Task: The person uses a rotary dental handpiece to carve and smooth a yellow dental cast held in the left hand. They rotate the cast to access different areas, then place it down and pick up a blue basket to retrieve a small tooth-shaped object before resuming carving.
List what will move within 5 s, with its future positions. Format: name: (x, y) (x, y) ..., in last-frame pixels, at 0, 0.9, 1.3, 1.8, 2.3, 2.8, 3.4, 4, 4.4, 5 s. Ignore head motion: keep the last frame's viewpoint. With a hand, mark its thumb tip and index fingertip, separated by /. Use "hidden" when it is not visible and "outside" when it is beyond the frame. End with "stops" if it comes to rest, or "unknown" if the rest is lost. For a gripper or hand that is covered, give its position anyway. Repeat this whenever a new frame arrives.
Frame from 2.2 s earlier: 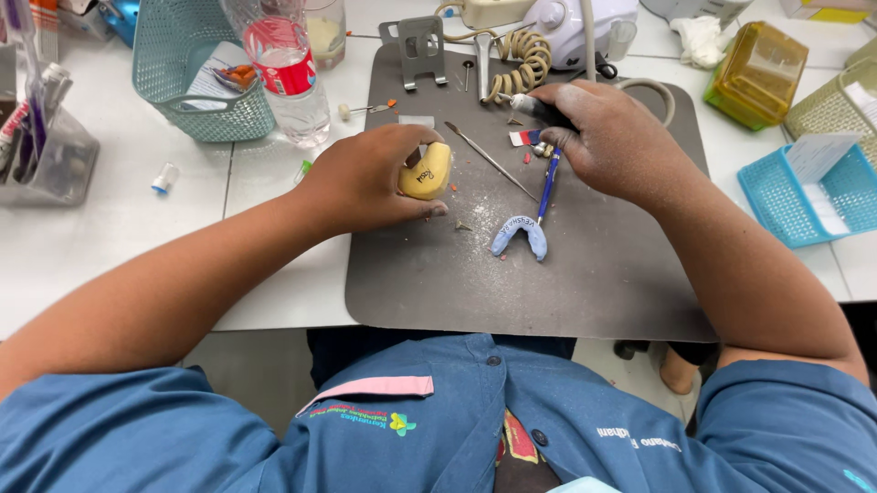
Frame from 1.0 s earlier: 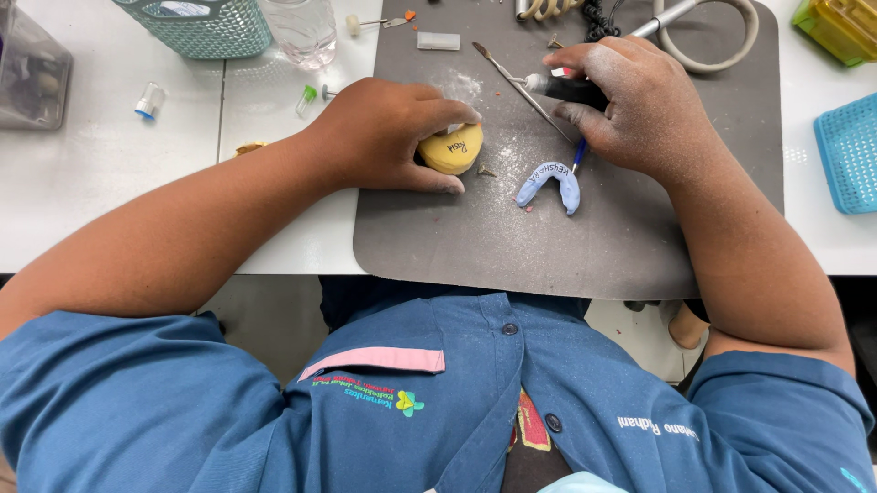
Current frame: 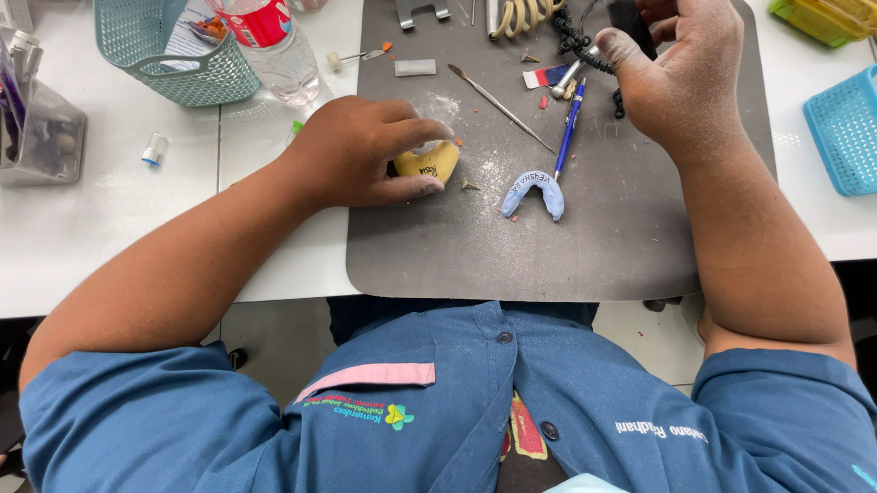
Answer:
yellow dental cast with pink patch: (429, 163) (430, 163) (430, 163) (428, 163) (426, 166) (430, 147) (412, 114) (425, 145) (448, 144) (489, 139)
black rotary dental handpiece: (630, 25) (615, 30) (612, 32) (612, 32) (612, 31) (635, 14) (626, 19) (609, 30) (570, 141) (546, 185)
left hand: (433, 193)/(445, 141) (433, 190)/(443, 144) (432, 188)/(444, 143) (431, 188)/(443, 143) (428, 208)/(444, 139) (435, 183)/(441, 126) (428, 152)/(422, 79) (447, 190)/(425, 124) (478, 185)/(435, 131) (492, 212)/(479, 145)
right hand: (612, 39)/(633, 7) (601, 53)/(623, 17) (591, 54)/(622, 36) (592, 56)/(622, 34) (590, 52)/(624, 27) (615, 13)/(630, 20) (607, 23)/(614, 6) (596, 34)/(597, 23) (510, 153)/(526, 101) (491, 178)/(506, 130)

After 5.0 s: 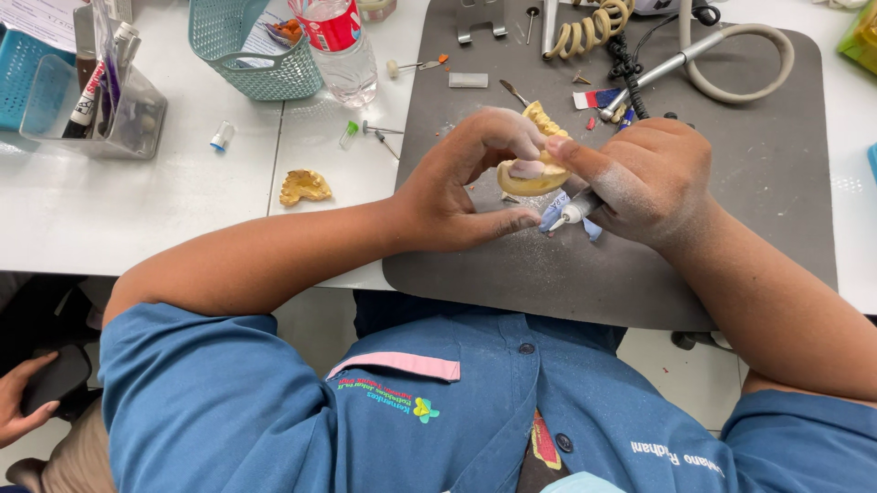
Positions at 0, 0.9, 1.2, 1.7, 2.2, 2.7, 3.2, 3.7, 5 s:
yellow dental cast with pink patch: (534, 155) (510, 144) (512, 147) (508, 139) (495, 131) (492, 131) (502, 181) (504, 204) (498, 206)
black rotary dental handpiece: (586, 203) (613, 133) (650, 84) (641, 92) (608, 131) (606, 137) (578, 180) (564, 190) (562, 191)
left hand: (531, 225)/(525, 161) (510, 188)/(504, 102) (513, 195)/(508, 99) (517, 205)/(496, 91) (515, 189)/(494, 72) (507, 179)/(488, 102) (526, 220)/(529, 139) (524, 229)/(522, 172) (522, 230)/(512, 181)
right hand: (532, 192)/(552, 148) (588, 147)/(606, 132) (628, 97)/(633, 102) (617, 102)/(625, 110) (571, 136)/(598, 135) (565, 144)/(595, 145) (523, 215)/(576, 186) (516, 217)/(574, 194) (518, 228)/(573, 192)

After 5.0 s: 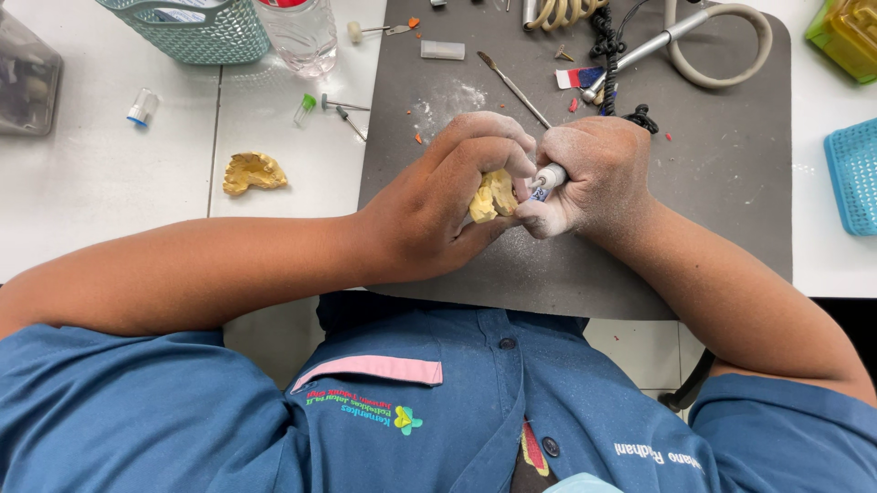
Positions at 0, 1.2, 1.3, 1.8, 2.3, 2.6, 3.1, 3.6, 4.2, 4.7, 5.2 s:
yellow dental cast with pink patch: (493, 197) (497, 202) (497, 202) (500, 206) (498, 208) stops
left hand: (515, 223)/(516, 172) (515, 223)/(522, 179) (518, 223)/(520, 181) (520, 231)/(534, 179) (514, 232)/(529, 176) (514, 230)/(531, 177) (517, 232)/(534, 175) (510, 229)/(521, 189) (510, 233)/(528, 194) (504, 230)/(521, 194) (509, 228)/(526, 186)

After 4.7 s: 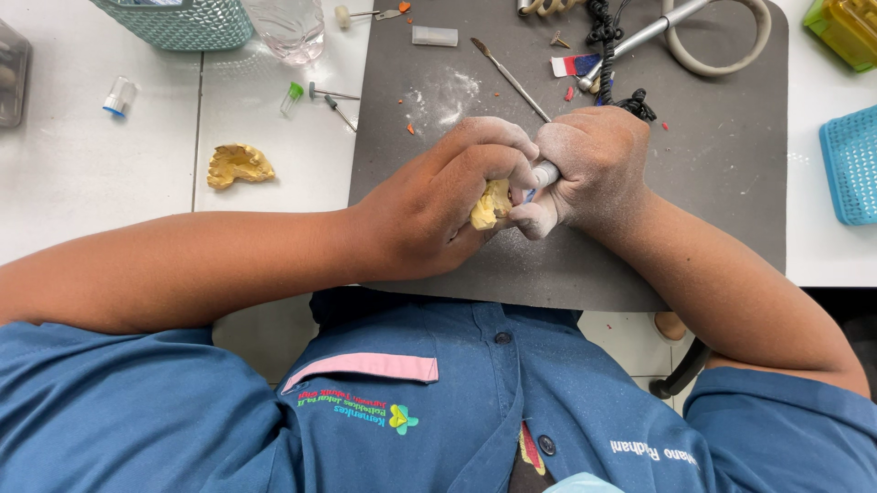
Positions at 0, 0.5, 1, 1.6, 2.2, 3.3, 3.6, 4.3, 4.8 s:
yellow dental cast with pink patch: (491, 204) (492, 206) (412, 40) (432, 58) (441, 58) (382, 27) (368, 9) (383, 36) (394, 37)
black rotary dental handpiece: (545, 173) (542, 172) (532, 86) (542, 112) (604, 122) stops
blue basket with dental chart paper: (851, 166) (851, 166) (851, 166) (851, 166) outside (506, 122) (480, 110) (461, 137) (472, 114)
left hand: (498, 222)/(517, 186) (503, 220)/(522, 177) (451, 79)/(417, 3) (460, 98)/(440, 22) (469, 87)/(442, 28) (437, 72)/(403, 3) (425, 50)/outside (423, 91)/(429, 36) (422, 74)/(434, 33)
right hand: (494, 226)/(559, 171) (493, 219)/(557, 168) (540, 106)/(544, 82) (531, 131)/(533, 92) (856, 213)/outside (533, 244)/(523, 257) (505, 217)/(489, 238) (478, 247)/(488, 255) (494, 224)/(501, 230)

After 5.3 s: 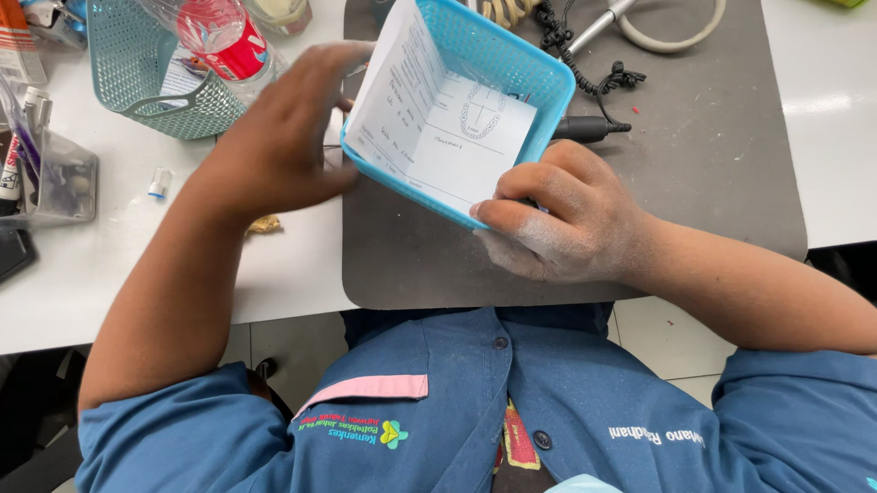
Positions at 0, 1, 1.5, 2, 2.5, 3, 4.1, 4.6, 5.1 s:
blue basket with dental chart paper: (459, 112) (417, 122) (407, 147) (352, 163) (411, 163) (430, 169) (433, 188) (43, 328) hidden
small cream tooth-shaped object: hidden hidden hidden (570, 62) (601, 97) (581, 146) hidden hidden hidden
left hand: (371, 180)/(367, 54) (299, 267)/(367, 229) (324, 254)/(376, 225) (375, 235)/(306, 85) (405, 267)/(354, 75) (404, 280)/(372, 82) (370, 277)/(361, 274) outside (68, 302)/(45, 296)
right hand: (475, 223)/(479, 213) (555, 92)/(578, 70) (557, 62)/(583, 46) (585, 70)/(609, 72) (627, 83)/(621, 110) (602, 129)/(588, 170) (635, 206)/(599, 156) unknown

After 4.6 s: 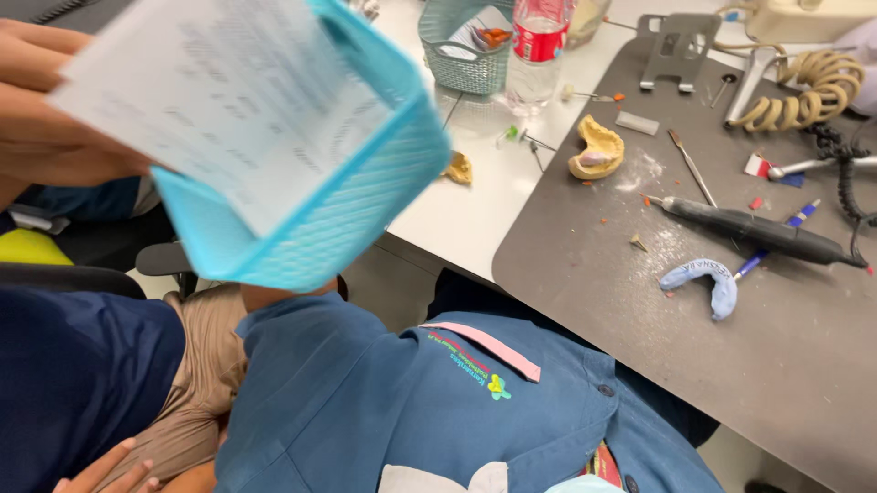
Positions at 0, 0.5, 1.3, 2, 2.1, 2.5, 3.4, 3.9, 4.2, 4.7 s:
yellow dental cast with pink patch: (598, 148) (598, 148) (598, 148) (598, 148) (598, 148) (607, 146) (702, 168) (671, 163) (679, 156) (687, 177)
black rotary dental handpiece: (754, 230) (754, 230) (699, 198) (812, 139) (832, 142) (822, 129) (748, 200) (785, 188) (815, 174) (740, 226)
left hand: (203, 163)/(208, 136) (272, 137)/(263, 123) (628, 214)/(659, 181) (579, 171)/(625, 134) (566, 176)/(623, 122) (579, 177)/(611, 114) (685, 235)/(718, 151) (674, 237)/(689, 150) (667, 225)/(685, 141) (670, 242)/(691, 166)

